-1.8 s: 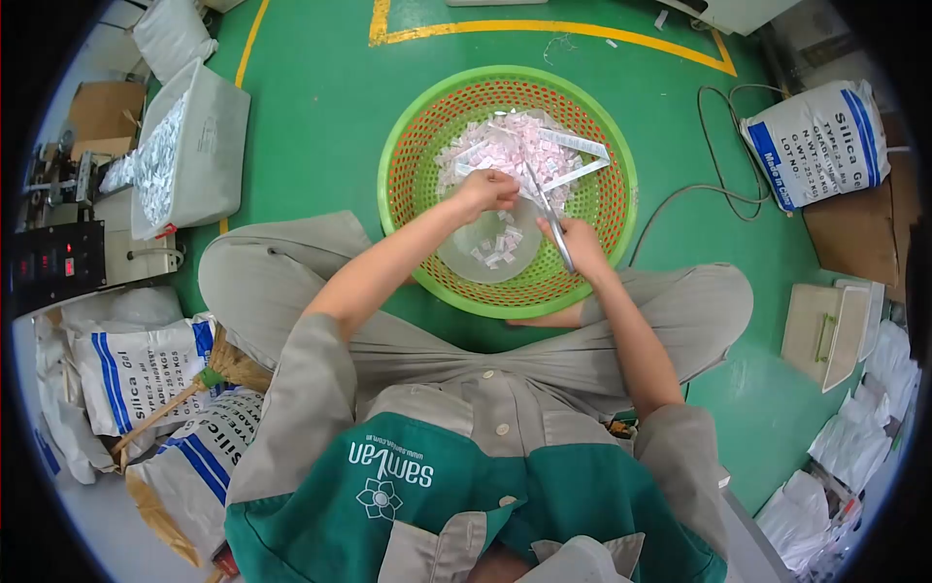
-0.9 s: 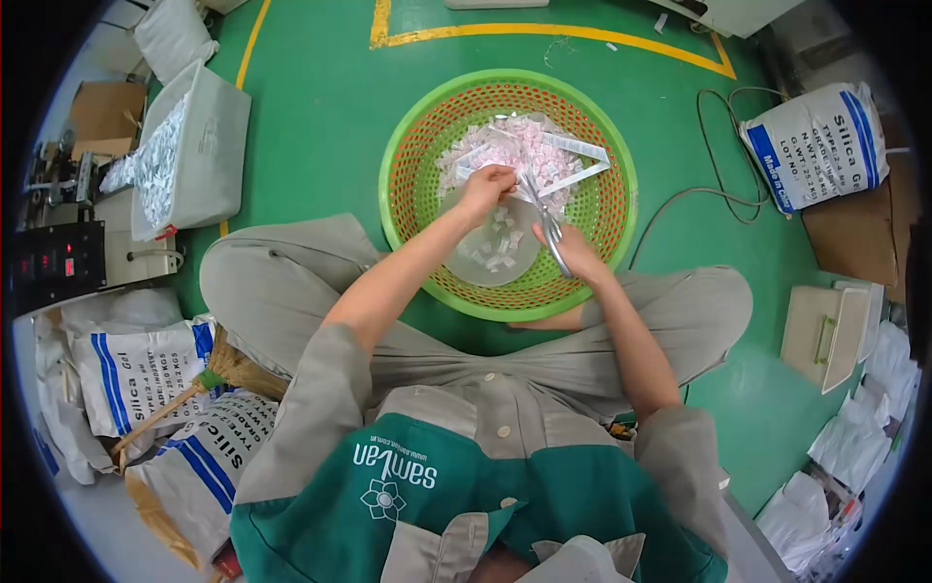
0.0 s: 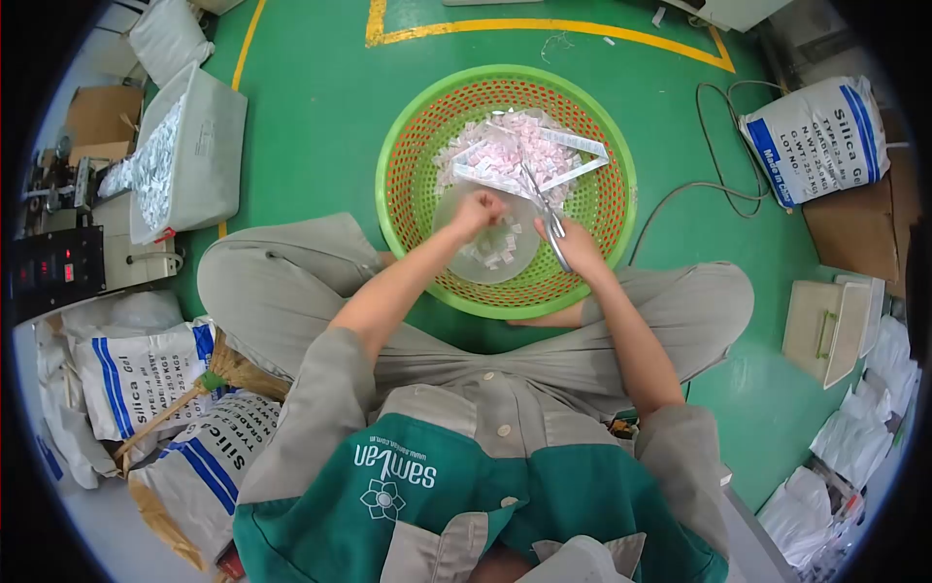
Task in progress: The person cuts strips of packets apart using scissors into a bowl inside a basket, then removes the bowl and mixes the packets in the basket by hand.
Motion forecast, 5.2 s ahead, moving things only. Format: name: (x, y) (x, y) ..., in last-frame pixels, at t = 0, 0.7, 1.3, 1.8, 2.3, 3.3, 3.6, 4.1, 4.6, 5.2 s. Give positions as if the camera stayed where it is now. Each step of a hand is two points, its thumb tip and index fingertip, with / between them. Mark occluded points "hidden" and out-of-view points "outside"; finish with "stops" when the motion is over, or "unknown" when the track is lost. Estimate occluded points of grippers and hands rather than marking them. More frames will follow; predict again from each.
metal scissors: (549, 216) (553, 215) (544, 221) (551, 215) (541, 221) (543, 219) (552, 217) (573, 203) (572, 174) (570, 188)
translucent plastic bowl: (486, 236) (486, 236) (486, 236) (486, 236) (486, 236) (486, 236) (486, 236) (491, 223) (487, 155) (463, 148)
left hand: (503, 209)/(503, 207) (510, 247)/(514, 237) (517, 177)/(515, 174) (507, 256)/(511, 248) (516, 184)/(514, 182) (509, 174)/(512, 173) (498, 181)/(475, 167) (457, 200)/(463, 175) (430, 143)/(446, 117) (432, 158)/(465, 119)
right hand: (535, 223)/(556, 242) (539, 216)/(555, 233) (532, 226)/(545, 241) (538, 218)/(553, 238) (532, 227)/(545, 237) (532, 224)/(548, 240) (539, 222)/(558, 241) (565, 213)/(577, 216) (568, 186)/(578, 179) (582, 196)/(588, 197)

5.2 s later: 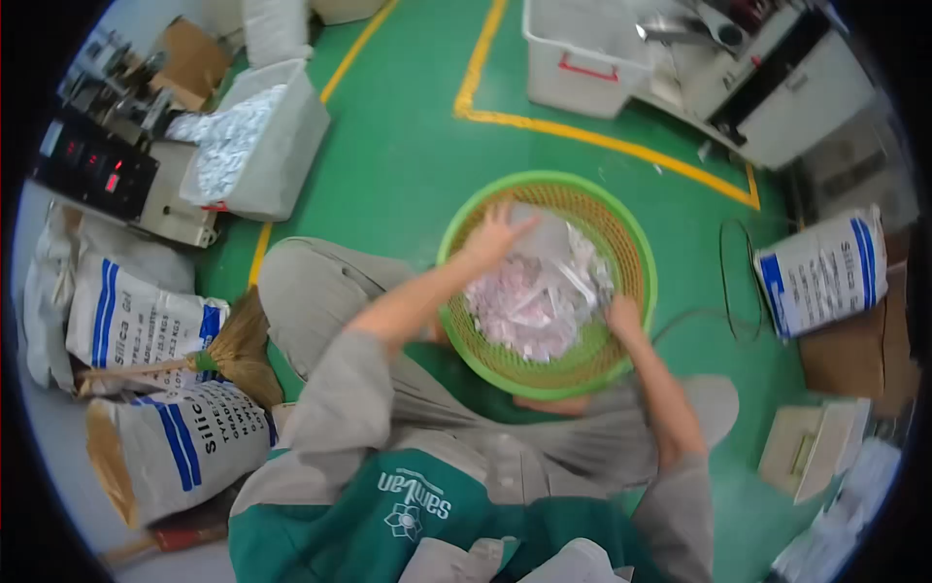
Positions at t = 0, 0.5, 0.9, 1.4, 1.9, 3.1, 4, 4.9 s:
metal scissors: (600, 296) (626, 345) (638, 318) (629, 336) (625, 325) (528, 299) (546, 309) (394, 221)
translucent plastic bowl: (539, 242) (514, 347) (589, 294) (535, 340) (329, 89) (224, 127) (234, 115) (385, 205)
left hand: (500, 240)/(537, 216) (484, 329)/(532, 316) (550, 287)/(586, 266) (499, 326)/(544, 309) (337, 113)/(333, 64) (226, 146)/(232, 115) (234, 145)/(230, 119) (336, 288)/(343, 279)
right hand: (609, 305)/(613, 307) (632, 346)/(639, 333) (642, 328)/(651, 316) (635, 352)/(644, 338) (637, 335)/(645, 318) (555, 329)/(564, 313) (568, 340)/(578, 322) (442, 227)/(453, 208)

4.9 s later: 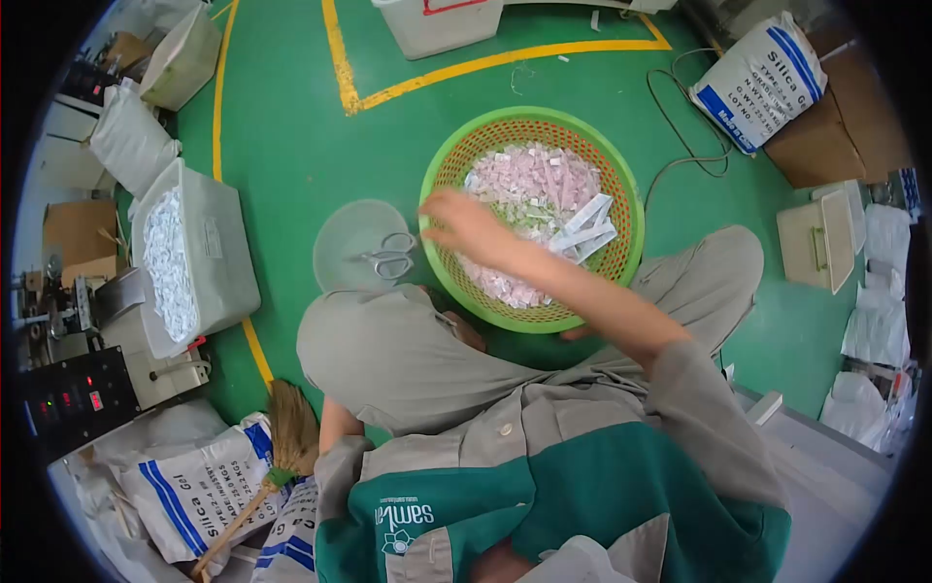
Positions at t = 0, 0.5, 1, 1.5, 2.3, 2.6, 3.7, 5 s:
long white packet strip: (584, 229) (600, 217) (575, 250) (588, 235) (594, 178) (579, 241) (539, 200) (527, 188)
pile of small pink packets: (529, 200) (544, 219) (527, 237) (537, 227) (510, 233) (506, 220) (524, 232) (525, 245)
left hand: (355, 342)/(353, 328) (375, 389)/(378, 379) (317, 397)/(316, 385) (486, 296)/(465, 276) (475, 302)/(458, 280) (479, 300)/(457, 277) (493, 304)/(477, 285) (494, 300)/(474, 280)
right hand: (429, 236)/(427, 212) (649, 218)/(652, 212) (649, 242)/(655, 228) (669, 224)/(675, 210) (551, 219)/(559, 195) (517, 295)/(518, 258) (504, 278)/(489, 237) (517, 261)/(510, 242)

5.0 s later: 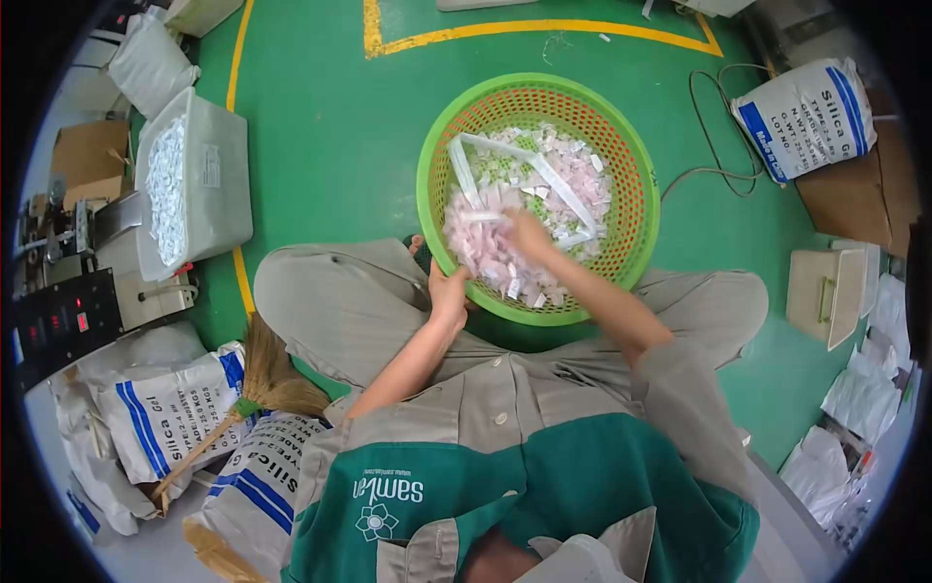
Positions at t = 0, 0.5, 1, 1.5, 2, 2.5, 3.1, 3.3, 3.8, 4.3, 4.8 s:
green perforated basket: (537, 198) (539, 195) (548, 195) (552, 195) (543, 194) (544, 194) (551, 195) (533, 180) (536, 182) (552, 190) (546, 189)
long white packet strip: (533, 162) (543, 180) (491, 126) (526, 128) (559, 131) (548, 157) (556, 118) (562, 171) (561, 154) (578, 132) (534, 197)
pile of small pink packets: (520, 219) (503, 195) (514, 192) (529, 200) (535, 215) (516, 204) (522, 190) (520, 183) (529, 191) (530, 193) (533, 205)
right hand: (505, 235)/(502, 214) (477, 255)/(496, 218) (481, 211)/(505, 167) (514, 160)/(545, 124) (571, 178)/(584, 155) (506, 201)/(516, 179) (522, 180)/(533, 144) (520, 239)/(546, 195) (543, 218)/(571, 179) (554, 160)/(590, 130) (569, 207)/(557, 195)

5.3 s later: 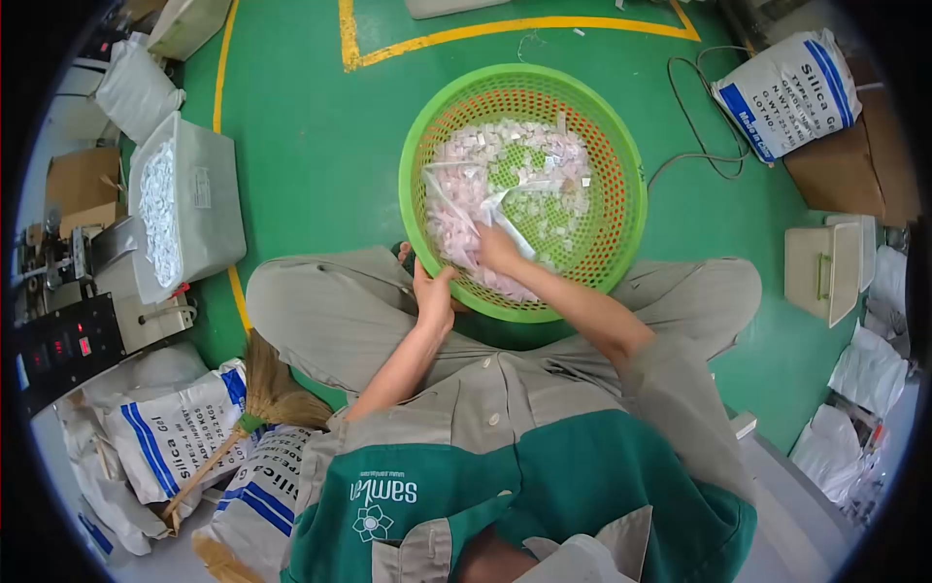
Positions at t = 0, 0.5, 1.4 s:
long white packet strip: (501, 204) (509, 139) (547, 183)
pile of small pink packets: (491, 197) (515, 201) (500, 205)
right hand: (469, 258)/(474, 225) (467, 204)/(483, 151) (472, 220)/(495, 185)

